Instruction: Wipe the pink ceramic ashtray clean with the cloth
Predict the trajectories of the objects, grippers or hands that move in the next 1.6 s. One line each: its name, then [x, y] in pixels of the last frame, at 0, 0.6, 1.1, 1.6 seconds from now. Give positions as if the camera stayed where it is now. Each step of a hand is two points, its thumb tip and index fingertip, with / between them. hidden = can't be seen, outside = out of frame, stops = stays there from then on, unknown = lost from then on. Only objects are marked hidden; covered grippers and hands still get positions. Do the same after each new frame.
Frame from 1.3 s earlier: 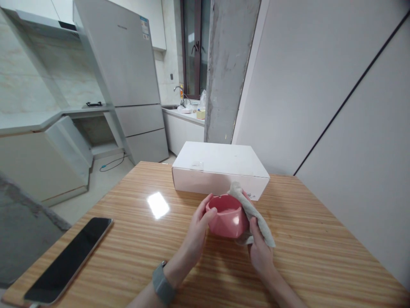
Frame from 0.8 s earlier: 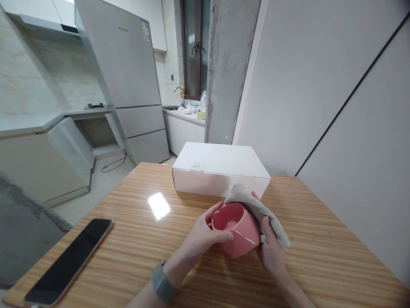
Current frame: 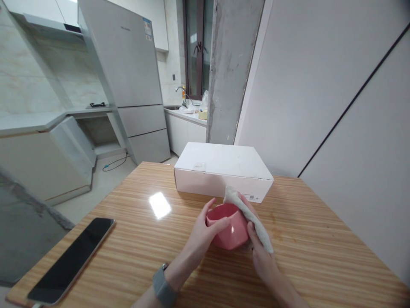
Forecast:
pink ceramic ashtray: [228, 226] [238, 238] [232, 233] [221, 212]
light grey cloth: [252, 219] [255, 209] [253, 211] [247, 219]
left hand: [226, 216]/[216, 199] [240, 236]/[231, 208] [214, 206]/[239, 216] [208, 202]/[223, 201]
right hand: [246, 219]/[242, 198] [255, 209]/[245, 199] [252, 212]/[242, 204] [245, 214]/[238, 206]

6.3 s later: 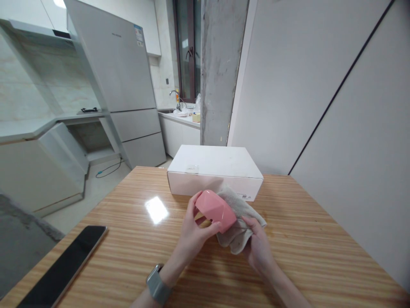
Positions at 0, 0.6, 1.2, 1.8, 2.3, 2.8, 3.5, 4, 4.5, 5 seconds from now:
pink ceramic ashtray: [216, 210] [224, 216] [222, 215] [222, 214] [225, 215] [224, 216] [229, 221] [220, 218] [219, 218] [225, 217]
left hand: [221, 222]/[205, 194] [227, 235]/[211, 196] [224, 229]/[209, 194] [225, 234]/[213, 198] [230, 235]/[210, 195] [231, 240]/[209, 197] [233, 245]/[214, 197] [225, 228]/[206, 196] [223, 224]/[206, 198] [231, 239]/[208, 193]

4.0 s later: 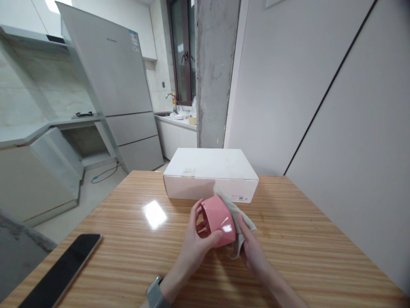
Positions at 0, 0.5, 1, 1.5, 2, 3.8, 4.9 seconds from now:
pink ceramic ashtray: [217, 221] [215, 221] [221, 220] [214, 219] [207, 215] [284, 228] [280, 229]
light grey cloth: [237, 219] [238, 219] [244, 223] [239, 222] [236, 222] [315, 301] outside
left hand: [221, 231]/[202, 200] [219, 227]/[203, 201] [227, 242]/[204, 197] [224, 228]/[195, 201] [218, 226]/[189, 196] [305, 246]/[279, 205] [222, 264]/[224, 276]
right hand: [237, 211]/[222, 210] [236, 213]/[221, 211] [240, 207]/[228, 204] [242, 207]/[231, 198] [246, 206]/[237, 199] [309, 270]/[323, 259] [240, 278]/[239, 292]

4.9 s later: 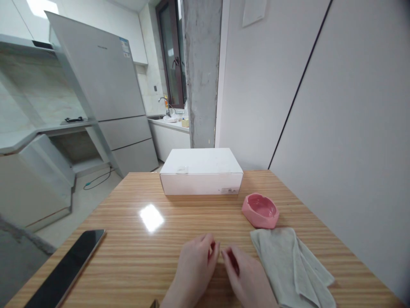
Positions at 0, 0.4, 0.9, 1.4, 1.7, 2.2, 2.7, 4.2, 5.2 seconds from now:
left hand: [213, 242]/[215, 252] [199, 267]/[204, 274] [200, 266]/[204, 275] [199, 266]/[204, 275] [200, 266]/[203, 275] [200, 266]/[204, 275] [200, 266]/[203, 275] [201, 266]/[205, 275] [278, 225]/[262, 198]
right hand: [228, 251]/[227, 262] [215, 264]/[213, 277] [216, 265]/[213, 278] [216, 265]/[213, 279] [216, 265]/[213, 279] [216, 265]/[214, 279] [216, 265]/[213, 279] [215, 266]/[213, 279] [215, 272]/[209, 272]

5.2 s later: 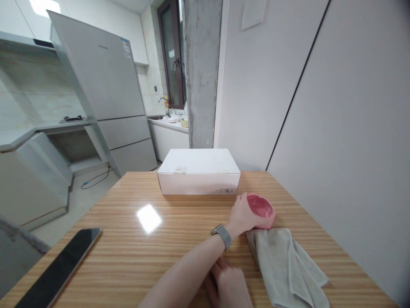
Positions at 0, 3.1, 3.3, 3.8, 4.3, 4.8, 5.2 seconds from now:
pink ceramic ashtray: [259, 210] [152, 206] stops
light grey cloth: [286, 266] [129, 271] [123, 272] stops
left hand: [275, 225]/[259, 199] [86, 297]/[117, 281] [88, 294]/[120, 275] [200, 258]/[204, 265] stops

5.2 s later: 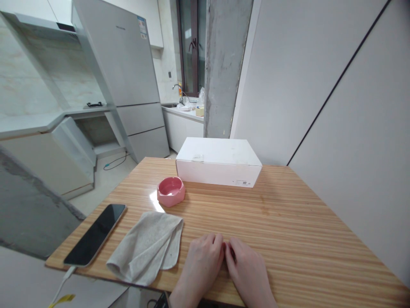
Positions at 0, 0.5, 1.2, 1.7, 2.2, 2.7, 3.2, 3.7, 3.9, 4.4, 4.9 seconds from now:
pink ceramic ashtray: [171, 191] [171, 191] [171, 191] [171, 191] [171, 191] [171, 191] [171, 191] [171, 191] [171, 191] [173, 189] [183, 191]
left hand: [218, 245]/[221, 251] [218, 245]/[221, 250] [218, 245]/[221, 251] [218, 245]/[221, 251] [218, 246]/[221, 251] [218, 245]/[220, 251] [218, 245]/[220, 251] [217, 245]/[221, 251] [217, 245]/[221, 251] [184, 192]/[170, 176] [190, 192]/[179, 183]

